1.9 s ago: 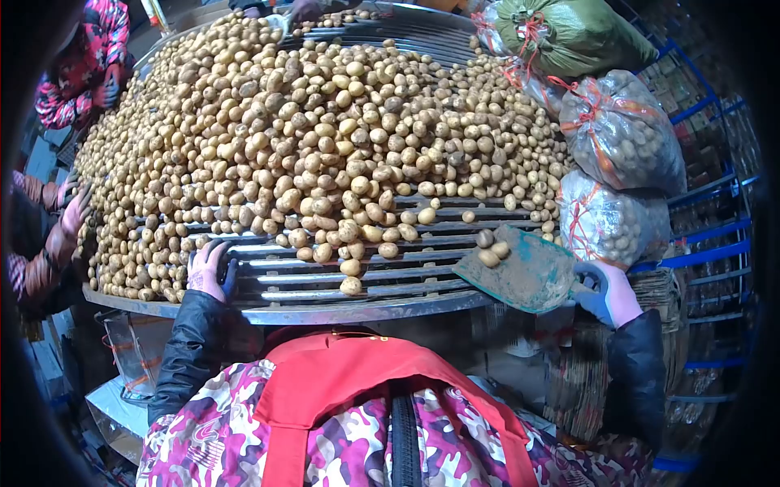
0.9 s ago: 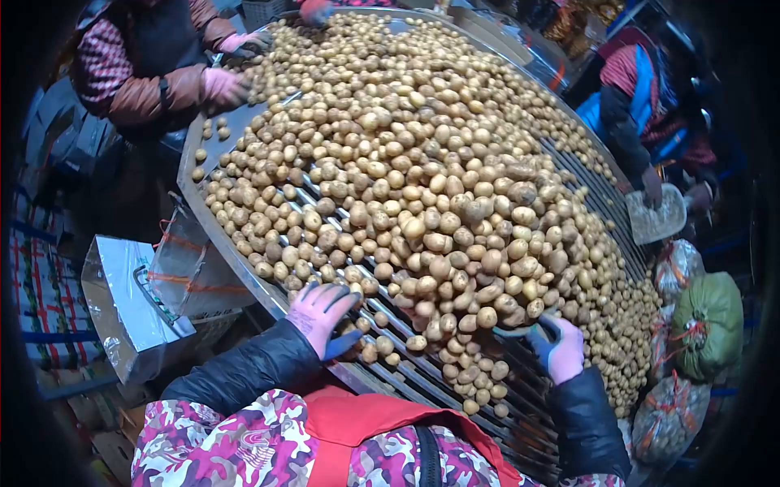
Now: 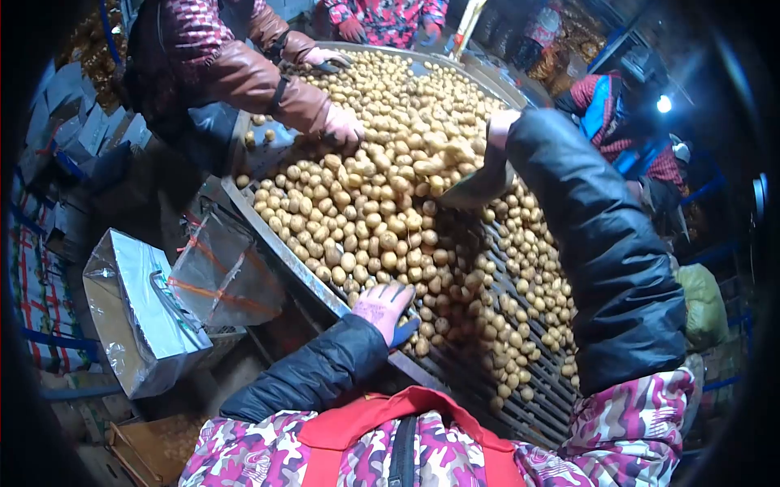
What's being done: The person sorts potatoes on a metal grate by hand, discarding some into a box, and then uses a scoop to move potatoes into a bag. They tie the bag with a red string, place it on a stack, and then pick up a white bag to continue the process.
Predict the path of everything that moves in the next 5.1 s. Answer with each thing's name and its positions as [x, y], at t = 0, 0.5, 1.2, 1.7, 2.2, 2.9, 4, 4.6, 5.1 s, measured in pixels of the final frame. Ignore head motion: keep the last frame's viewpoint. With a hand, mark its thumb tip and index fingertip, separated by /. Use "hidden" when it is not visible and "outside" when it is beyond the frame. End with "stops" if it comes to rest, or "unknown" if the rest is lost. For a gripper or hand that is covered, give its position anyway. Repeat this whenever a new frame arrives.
green plastic scoop: [478, 186] [582, 280] [525, 380] [453, 276] [418, 220] [533, 284] [575, 443] [597, 405] [583, 315]
left hand: [416, 321]/[411, 290] [414, 318]/[415, 291] [461, 374]/[476, 337] [416, 261]/[431, 234] [396, 203]/[410, 164] [350, 149]/[348, 139] [339, 202]/[341, 177] [397, 313]/[395, 288] [420, 316]/[416, 293]
right hand: [493, 146]/[496, 143] [618, 301]/[623, 285] [555, 409]/[557, 396] [474, 294]/[479, 282] [445, 228]/[453, 218] [591, 313]/[594, 298] [587, 477]/[587, 472] [618, 425]/[618, 420] [606, 314]/[604, 309]

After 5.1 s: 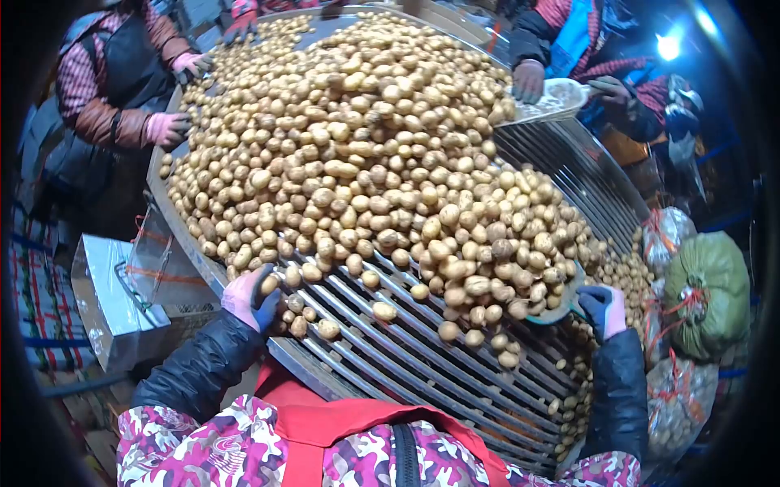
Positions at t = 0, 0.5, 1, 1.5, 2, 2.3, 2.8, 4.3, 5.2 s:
green plastic scoop: [548, 298] [485, 228] [481, 246] [441, 262] [319, 94] [381, 104] [512, 452] [468, 389] hidden
potato: [268, 284] [268, 285] [256, 290] [245, 289] [139, 253] hidden hidden hidden hidden
left hand: [276, 294]/[269, 267] [275, 297]/[266, 267] [269, 303]/[261, 276] [248, 303]/[251, 276] [144, 254]/[133, 245] [169, 237]/[156, 213] [271, 304]/[283, 264] [243, 152]/[245, 131] [268, 132]/[278, 119]
right hand: [582, 300]/[582, 292] [521, 217]/[533, 197] [499, 252]/[511, 248] [465, 285]/[469, 290] [342, 62]/[347, 64] [449, 75]/[464, 72] outside [488, 457]/[496, 454] outside

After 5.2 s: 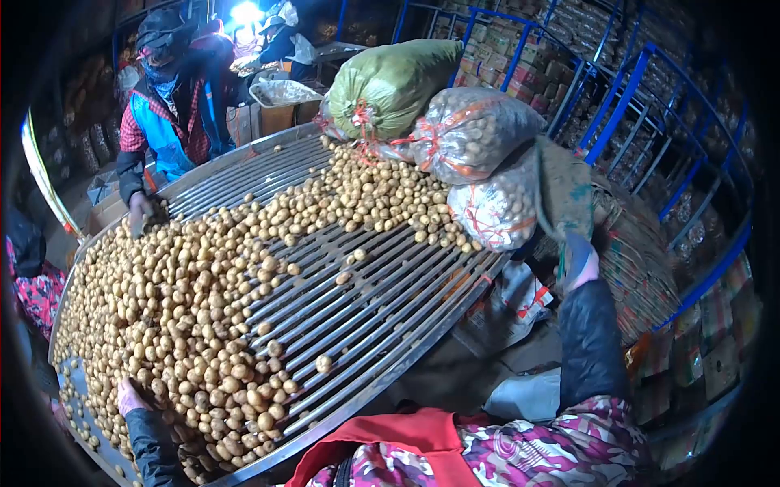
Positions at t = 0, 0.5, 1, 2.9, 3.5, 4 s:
green plastic scoop: [563, 189] [540, 139] [576, 229] hidden hidden hidden
red string: [362, 119] [362, 119] [362, 119] [362, 119] [362, 119] [355, 141]
left hand: [133, 391]/[127, 379] [191, 401]/[182, 396] [235, 354]/[229, 349] outside [212, 329]/[201, 314] [338, 235]/[334, 220]
right hand: [571, 233]/[563, 230] [536, 161]/[532, 161] [566, 249]/[574, 243] [525, 225]/[529, 223] [459, 160]/[459, 146] [366, 133]/[359, 143]

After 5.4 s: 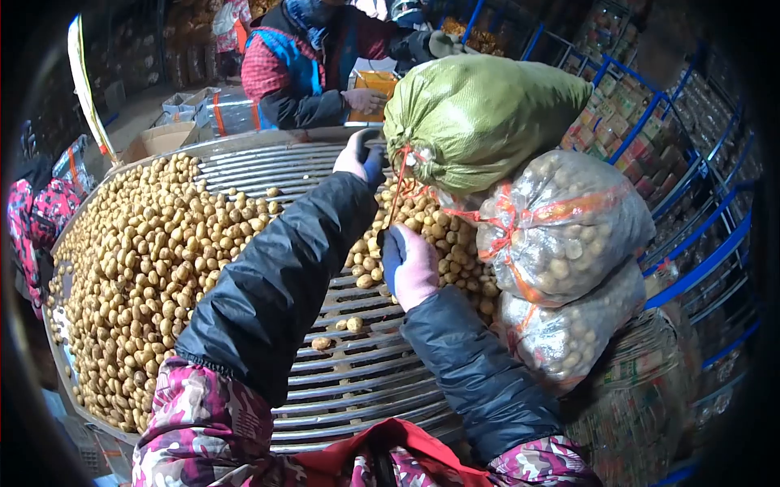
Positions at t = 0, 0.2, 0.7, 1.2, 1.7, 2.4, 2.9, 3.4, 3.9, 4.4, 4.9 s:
green woven sack: [485, 119] [485, 119] [485, 119] [485, 119] [485, 119] [485, 119] [472, 118] [458, 132] [448, 148] [448, 155] [463, 165]
red string: [400, 183] [399, 181] [396, 181] [405, 178] [392, 186] [372, 174] [378, 175] [386, 251] [404, 250] [413, 254] [444, 258]
left hand: [388, 156]/[384, 137] [411, 173]/[394, 159] [352, 189]/[345, 167] [367, 177]/[376, 173] [374, 226]/[384, 217] [351, 225]/[358, 205] [360, 235]/[365, 214] [380, 194]/[366, 172] [331, 238]/[316, 212] [388, 296]/[395, 283] [342, 249]/[344, 229]
right hand: [385, 237]/[386, 234] [382, 232]/[383, 232] [412, 227]/[405, 232] [421, 238]/[422, 237] [399, 259]/[400, 247] [396, 200]/[402, 180] [411, 172]/[422, 156] [379, 311]/[393, 308] [416, 299]/[424, 294] [427, 298]/[436, 295] [460, 299]/[464, 290]

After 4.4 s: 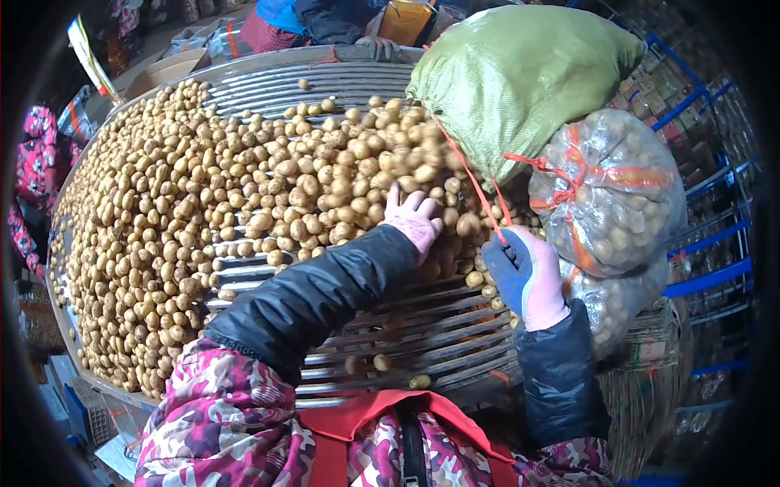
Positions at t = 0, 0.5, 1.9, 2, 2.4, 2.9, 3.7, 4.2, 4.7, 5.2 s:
green woven sack: [522, 85] [543, 105] [556, 117] [557, 110] [557, 86] [563, 74] [528, 83] stops
red string: [481, 195] [524, 211] [540, 223] [542, 216] [530, 206] [513, 189] [496, 145] [496, 145] [496, 145] hidden
left hand: [425, 238]/[434, 223] [375, 178]/[378, 156] [449, 200]/[445, 190] [447, 195]/[448, 182] [447, 204]/[448, 193] [426, 203]/[434, 191] [442, 204]/[450, 191] [343, 189]/[341, 175] [330, 214]/[326, 191] [278, 220]/[271, 182]
right hand: [485, 249]/[494, 247] [517, 255]/[521, 244] [511, 258]/[516, 254] [511, 258]/[515, 251] [506, 247]/[509, 239] [491, 235]/[498, 230] [518, 192]/[510, 179] [441, 216]/[464, 206] [448, 183]/[442, 184] [444, 174]/[449, 181]

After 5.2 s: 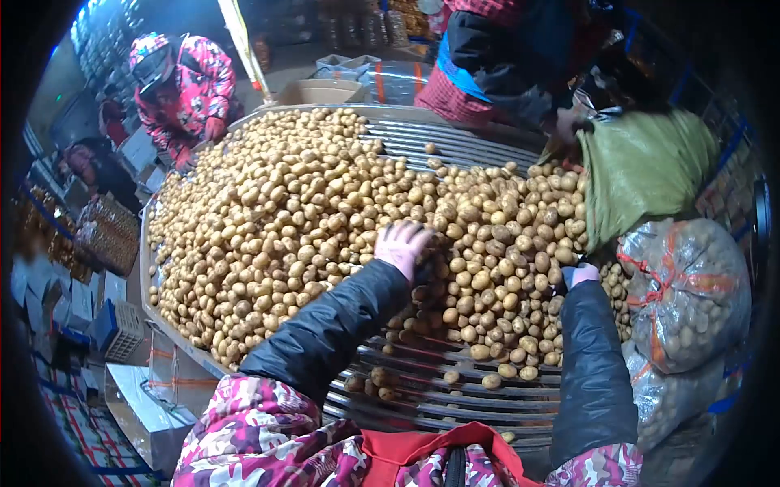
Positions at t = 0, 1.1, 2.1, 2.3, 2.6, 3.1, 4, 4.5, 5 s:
white bag sheet: hidden [546, 312] [525, 319] [493, 296] [457, 287] [383, 283] outside outside outside
potato: hidden [576, 345] [543, 368] [508, 352] [455, 351] [396, 373] hidden hidden hidden
left hand: [423, 263]/[428, 230] [400, 286]/[414, 253] [263, 158]/[271, 149] [249, 171]/[254, 159] [262, 208]/[267, 190] [345, 307]/[367, 289] [520, 478]/[537, 460] outside/[568, 481] [562, 476]/[565, 466]
right hand: [562, 262]/[565, 268] [558, 344]/[562, 345] [529, 366]/[538, 360] [495, 346]/[500, 348] [441, 344]/[453, 345] [382, 373]/[395, 362] outside outside outside

